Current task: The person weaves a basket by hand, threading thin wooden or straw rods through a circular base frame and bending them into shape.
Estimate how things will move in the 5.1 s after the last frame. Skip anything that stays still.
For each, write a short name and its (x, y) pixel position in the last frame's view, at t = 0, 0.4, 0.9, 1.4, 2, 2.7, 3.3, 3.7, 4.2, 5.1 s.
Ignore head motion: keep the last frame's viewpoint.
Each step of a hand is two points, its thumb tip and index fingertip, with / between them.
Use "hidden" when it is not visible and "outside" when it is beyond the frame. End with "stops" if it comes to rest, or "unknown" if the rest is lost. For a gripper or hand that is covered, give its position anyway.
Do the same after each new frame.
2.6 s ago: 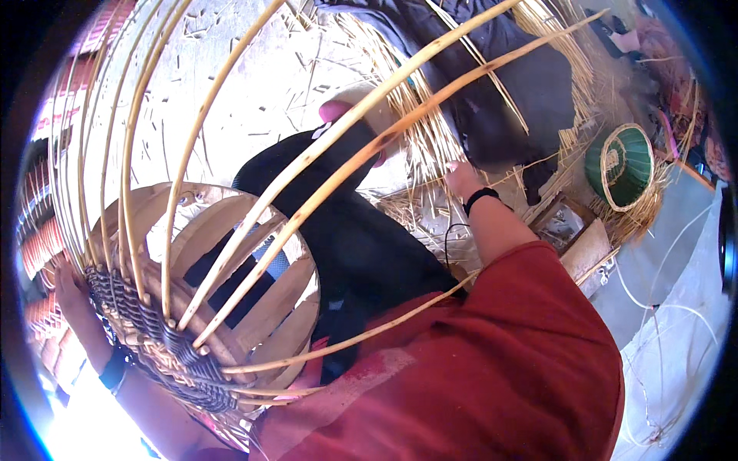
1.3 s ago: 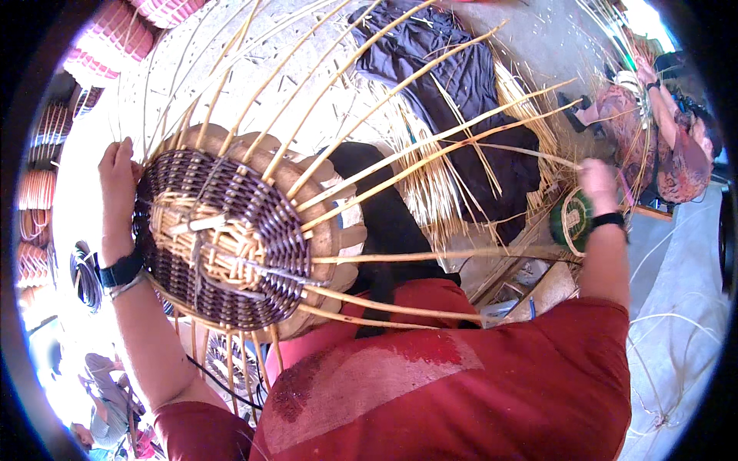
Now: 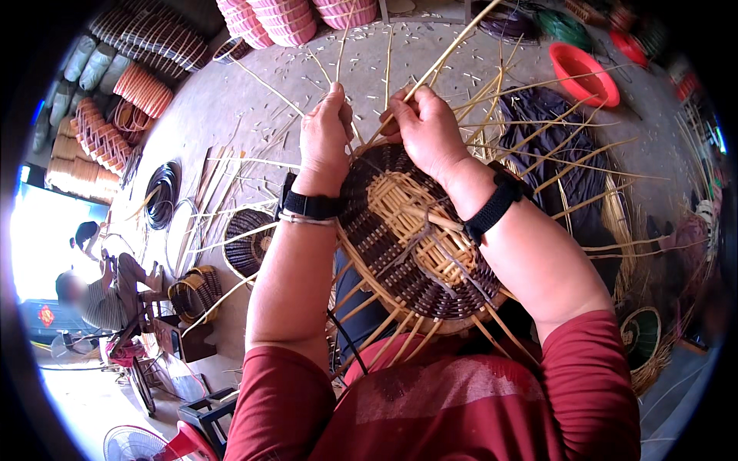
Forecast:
oval wicker basket in progress on a wooden form: (417, 230) (420, 230) (404, 235) (400, 250) (402, 243) (413, 240) (421, 230) (426, 230) (419, 234) (419, 240)
long thin pale willow rod: (444, 58) (446, 55) (419, 63) (413, 76) (435, 75) (443, 75) (465, 58) (437, 62) (475, 82) (571, 154)
left hand: (343, 97)/(358, 130) (337, 100)/(332, 133) (321, 104)/(316, 143) (312, 111)/(306, 153) (343, 121)/(350, 126) (370, 154)/(373, 142) (388, 147)/(392, 137) (404, 150)/(407, 136) (401, 152)/(412, 150) (400, 158)/(418, 155)
right hand: (403, 112)/(405, 116) (391, 120)/(392, 125) (369, 131)/(373, 135) (362, 148)/(366, 153) (388, 126)/(386, 124) (413, 115)/(421, 119) (420, 107)/(426, 123) (419, 102)/(430, 112) (445, 128)/(438, 92) (477, 154)/(448, 142)

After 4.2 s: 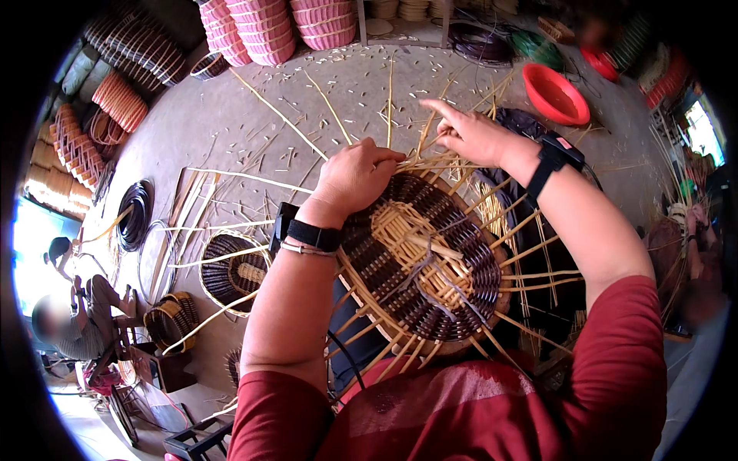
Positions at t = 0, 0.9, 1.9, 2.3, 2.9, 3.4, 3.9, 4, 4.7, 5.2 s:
long thin pale willow rod: (471, 105) (564, 174) (556, 135) (564, 159) (592, 211) (589, 213) hidden hidden hidden hidden
left hand: (400, 173)/(408, 171) (398, 178)/(414, 175) (401, 174)/(412, 171) (407, 180)/(419, 173) (408, 160)/(406, 147) (425, 155)/(413, 114) (442, 165)/(433, 165) (447, 163)/(433, 160) (437, 173)/(429, 173) (440, 172)/(422, 173)
right hand: (441, 149)/(433, 113) (475, 175)/(451, 163) (494, 202)/(487, 186) (471, 186)/(448, 170) (454, 199)/(441, 187) (452, 199)/(434, 187) (459, 175)/(465, 176) (460, 158)/(465, 157) (464, 162)/(474, 159) (462, 168)/(468, 160)

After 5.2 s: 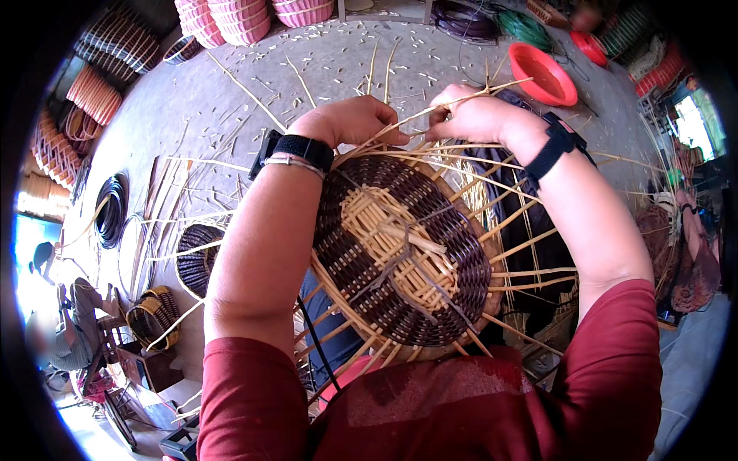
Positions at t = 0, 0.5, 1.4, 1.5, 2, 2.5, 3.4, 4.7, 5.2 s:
left hand: (415, 151)/(396, 152) (424, 147)/(404, 149) (429, 146)/(409, 150) (436, 150)/(417, 146) (433, 159)/(423, 152) (435, 146)/(428, 150) (422, 183)/(418, 143) (418, 153)/(420, 140) (427, 192)/(423, 159)
right hand: (440, 147)/(447, 138) (436, 135)/(454, 149) (438, 152)/(445, 153) (438, 158)/(447, 157) (446, 149)/(458, 139) (462, 169)/(440, 157) (450, 180)/(432, 176) (463, 154)/(473, 158) (447, 158)/(464, 151)

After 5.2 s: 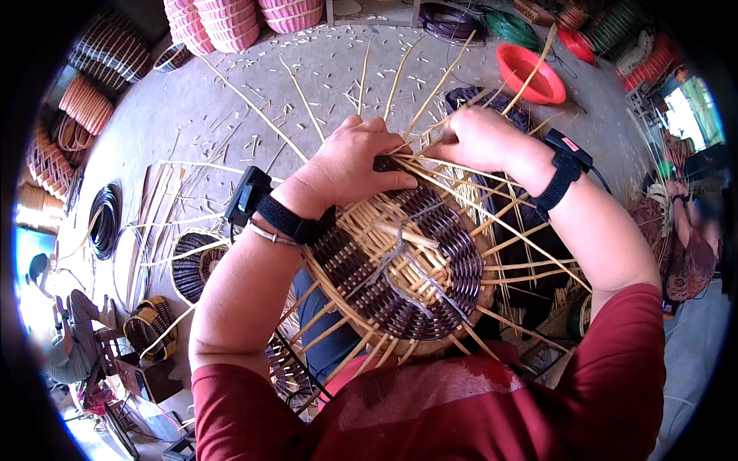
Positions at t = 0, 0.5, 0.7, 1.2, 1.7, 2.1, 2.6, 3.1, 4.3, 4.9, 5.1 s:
oval wicker basket in progress on a wooden form: (394, 247) (397, 250) (395, 255) (385, 245) (379, 250) (379, 259) (381, 259) (383, 261) (390, 246) (407, 244) (400, 245)
left hand: (419, 193)/(414, 160) (424, 195)/(414, 158) (425, 194)/(417, 160) (325, 133)/(322, 130) (360, 154)/(352, 161) (359, 167)/(351, 176) (360, 159)/(359, 173) (362, 163)/(366, 171) (343, 160)/(343, 164) (353, 171)/(364, 160) (355, 173)/(365, 164)
right hand: (437, 159)/(453, 151) (468, 156)/(456, 152) (472, 199)/(451, 189) (445, 236)/(440, 193) (440, 244)/(434, 200) (448, 254)/(441, 207) (451, 250)/(442, 199) (457, 252)/(446, 205) (549, 253)/(543, 219) (382, 132)/(404, 135) (375, 147)/(396, 158)

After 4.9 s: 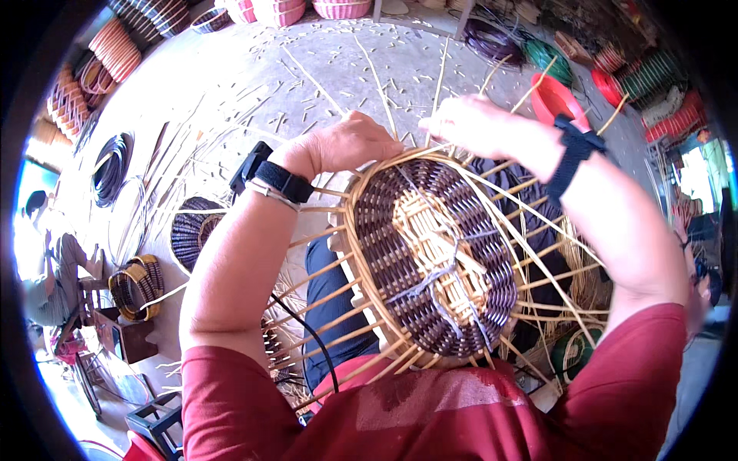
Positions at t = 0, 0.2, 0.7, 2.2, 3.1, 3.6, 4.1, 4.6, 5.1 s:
oval wicker basket in progress on a wooden form: (436, 256) (429, 255) (446, 267) (421, 245) (424, 137) (426, 121) (427, 100) (429, 71) (414, 90)
left hand: (397, 172)/(409, 163) (398, 174)/(409, 167) (419, 170)/(415, 165) (415, 159)/(416, 116) (487, 90)/(471, 38) unknown
right hand: (435, 139)/(453, 147) (426, 153)/(437, 167) (438, 162)/(449, 189) (486, 231)/(485, 190) (510, 283)/(497, 262) (439, 314)/(423, 272) (457, 274)/(461, 226) (448, 287)/(460, 244) (529, 369)/(540, 333)

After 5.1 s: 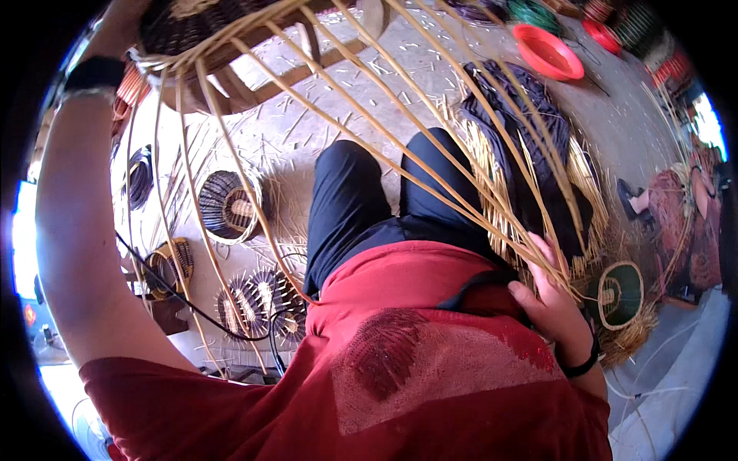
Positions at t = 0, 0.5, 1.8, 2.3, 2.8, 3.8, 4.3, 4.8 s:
oval wicker basket in progress on a wooden form: (248, 29) (442, 81) (512, 64) (425, 68) (539, 91) (409, 167) (413, 183) (436, 182)
long thin pale willow rod: hidden hidden hidden hidden hidden (484, 50) (495, 70) (507, 73)
left hand: outside outside outside outside outside (372, 159)/(357, 126) (384, 146)/(379, 138) (386, 148)/(385, 140)
right hand: (517, 293)/(527, 253) (481, 235)/(484, 202) (480, 265)/(450, 246) (271, 278)/(273, 256) (314, 250)/(313, 232) (429, 135)/(440, 126) (438, 147)/(445, 139) (434, 100)/(430, 102)

